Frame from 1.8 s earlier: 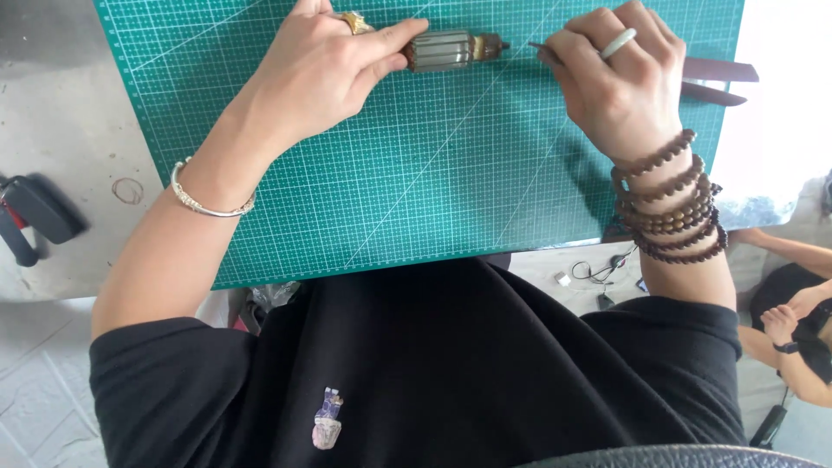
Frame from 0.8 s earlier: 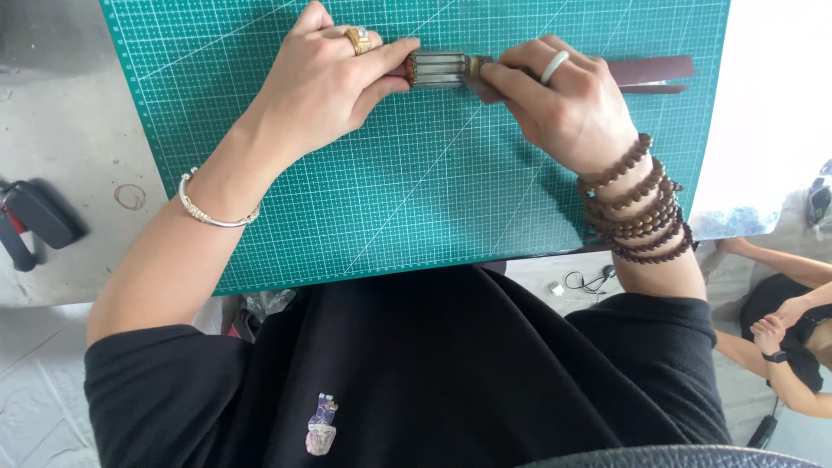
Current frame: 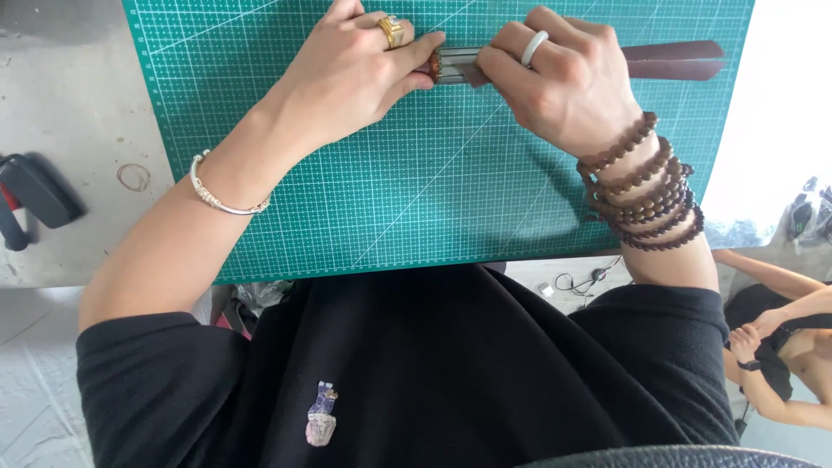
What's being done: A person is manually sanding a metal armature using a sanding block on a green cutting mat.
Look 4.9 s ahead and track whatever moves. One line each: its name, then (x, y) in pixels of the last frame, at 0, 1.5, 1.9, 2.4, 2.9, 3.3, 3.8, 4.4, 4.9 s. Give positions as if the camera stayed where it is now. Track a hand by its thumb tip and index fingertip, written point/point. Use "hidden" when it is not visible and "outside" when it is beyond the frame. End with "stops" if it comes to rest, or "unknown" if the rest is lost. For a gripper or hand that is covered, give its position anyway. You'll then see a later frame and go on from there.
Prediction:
metal motor armature: (458, 66) (464, 50) (463, 50) (464, 62) (466, 62) (463, 57) (466, 62) (438, 62) (437, 63)
folded maroon sandpaper: (634, 61) (662, 70) (645, 58) (650, 50) (655, 61) (635, 64) (643, 61) (619, 52) (613, 47)
left hand: (427, 80)/(438, 32) (427, 69)/(445, 18) (429, 59)/(430, 26) (435, 79)/(437, 28) (431, 73)/(440, 22) (433, 75)/(448, 20) (434, 73)/(440, 37) (421, 73)/(440, 31) (425, 70)/(443, 31)
right hand: (486, 34)/(501, 68) (506, 56)/(520, 56) (494, 43)/(504, 36) (515, 49)/outside (510, 74)/(527, 4) (507, 67)/(505, 44) (511, 66)/(512, 40) (478, 70)/(454, 44) (482, 69)/(454, 45)

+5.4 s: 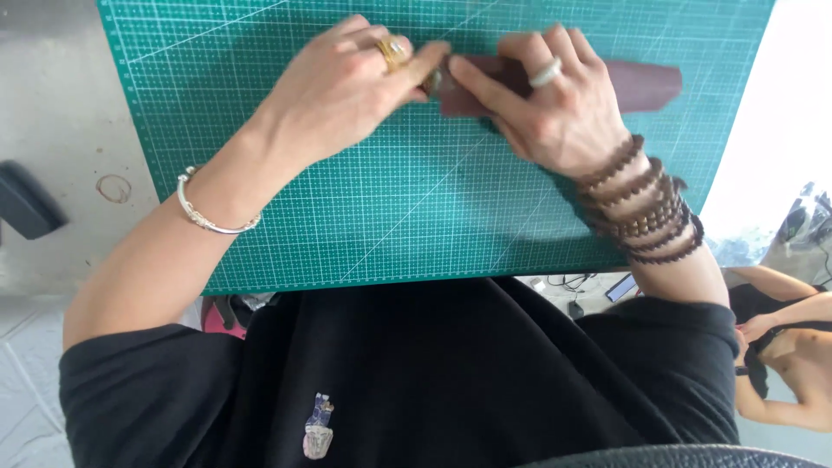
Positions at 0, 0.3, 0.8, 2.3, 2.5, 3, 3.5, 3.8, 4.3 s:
metal motor armature: (435, 78) (461, 76) (460, 98) (436, 97) (446, 98) (447, 95) (430, 101) (435, 99) (465, 98)
folded maroon sandpaper: (619, 85) (659, 109) (639, 127) (616, 107) (627, 108) (625, 111) (611, 112) (611, 112) (658, 147)
left hand: (421, 90)/(441, 45) (422, 91)/(434, 47) (432, 108)/(444, 65) (433, 112)/(442, 66) (430, 110)/(437, 65) (433, 110)/(440, 69) (433, 113)/(438, 79) (435, 114)/(438, 72) (428, 115)/(442, 68)
right hand: (478, 91)/(454, 62) (529, 97)/(514, 66) (499, 124)/(490, 91) (468, 106)/(451, 86) (491, 104)/(470, 89) (476, 115)/(466, 85) (460, 122)/(448, 93) (459, 114)/(447, 90) (529, 121)/(526, 96)

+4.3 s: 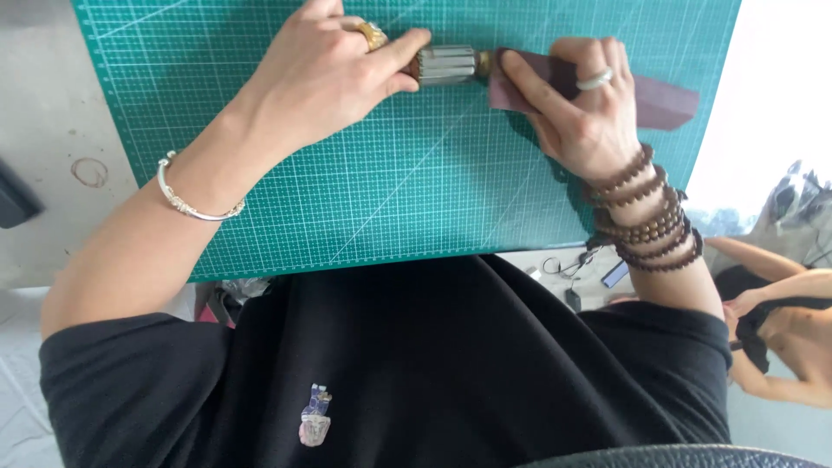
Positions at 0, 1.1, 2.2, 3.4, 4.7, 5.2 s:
metal motor armature: (446, 65) (427, 57) (441, 56) (445, 38) (439, 29) (444, 28)
folded maroon sandpaper: (642, 100) (606, 60) (626, 68) (654, 82) (585, 55) (591, 45)
left hand: (409, 84)/(421, 33) (402, 56)/(409, 22) (400, 64)/(412, 18) (405, 54)/(411, 7) (404, 52)/(419, 10) (403, 57)/(422, 12)
right hand: (511, 84)/(506, 56) (459, 80)/(445, 40) (488, 75)/(471, 44) (526, 52)/(520, 15) (428, 74)/(410, 44) (448, 82)/(424, 38)

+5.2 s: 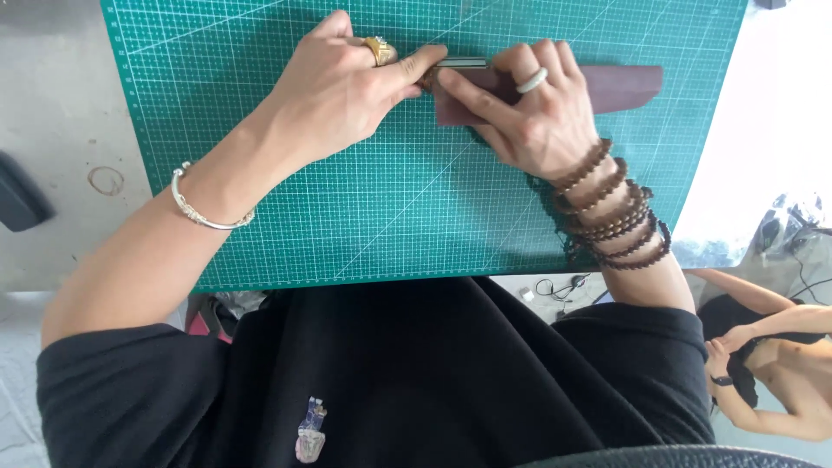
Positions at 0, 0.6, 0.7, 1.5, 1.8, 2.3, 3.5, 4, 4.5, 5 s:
metal motor armature: (459, 64) (448, 67) (458, 61) (460, 71) (458, 65) (455, 75) (448, 80) stops
folded maroon sandpaper: (597, 88) (606, 89) (598, 85) (661, 96) (670, 101) (635, 98) (606, 91) (615, 98) (608, 97) (609, 86)
right hand: (461, 114)/(442, 73) (467, 109)/(453, 67) (456, 114)/(439, 68) (530, 63)/(536, 30) (531, 55)/(539, 36) (523, 90)/(496, 62) (470, 108)/(466, 76) (472, 117)/(483, 50) (482, 76)/(462, 79) (480, 81)/(464, 79)

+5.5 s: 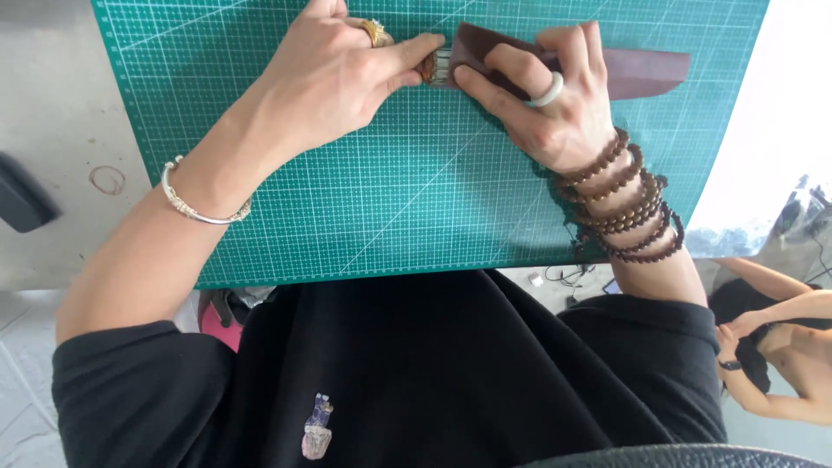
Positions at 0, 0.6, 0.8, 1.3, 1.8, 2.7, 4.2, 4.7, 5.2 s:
metal motor armature: (442, 68) (439, 66) (455, 67) (443, 67) (454, 67) (440, 68) (428, 72) (465, 71) (464, 63)
folded maroon sandpaper: (618, 74) (613, 71) (636, 79) (617, 69) (641, 77) (623, 61) (607, 77) (668, 101) (663, 103)
right hand: (482, 67)/(460, 66) (472, 72)/(450, 70) (502, 73)/(481, 71) (476, 71)/(457, 67) (498, 74)/(479, 70) (480, 65)/(457, 61) (463, 74)/(439, 67) (532, 67)/(523, 45) (521, 65)/(511, 34)

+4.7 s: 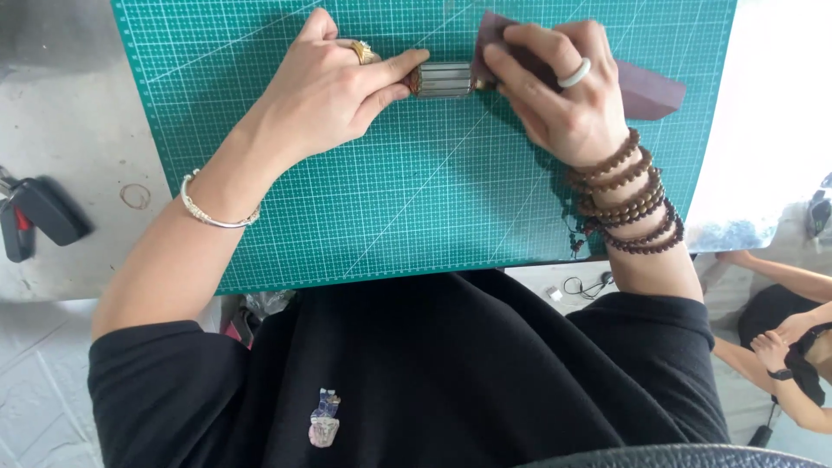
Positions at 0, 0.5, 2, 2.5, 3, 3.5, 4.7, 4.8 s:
metal motor armature: (445, 79) (443, 73) (414, 76) (418, 76) (428, 78) (418, 71) (443, 75) (441, 79)
folded maroon sandpaper: (628, 87) (626, 91) (575, 79) (589, 72) (603, 78) (587, 89) (636, 135) (631, 136)
left hand: (404, 86)/(425, 51) (407, 83)/(412, 48) (401, 84)/(406, 50) (396, 82)/(405, 45) (390, 83)/(408, 44) (385, 78)/(405, 47) (405, 76)/(406, 63) (405, 80)/(408, 70)
right hand: (502, 69)/(489, 50) (495, 70)/(479, 42) (459, 79)/(421, 68) (465, 80)/(428, 75) (487, 79)/(445, 66) (477, 83)/(424, 64) (532, 67)/(486, 52) (517, 70)/(479, 56)

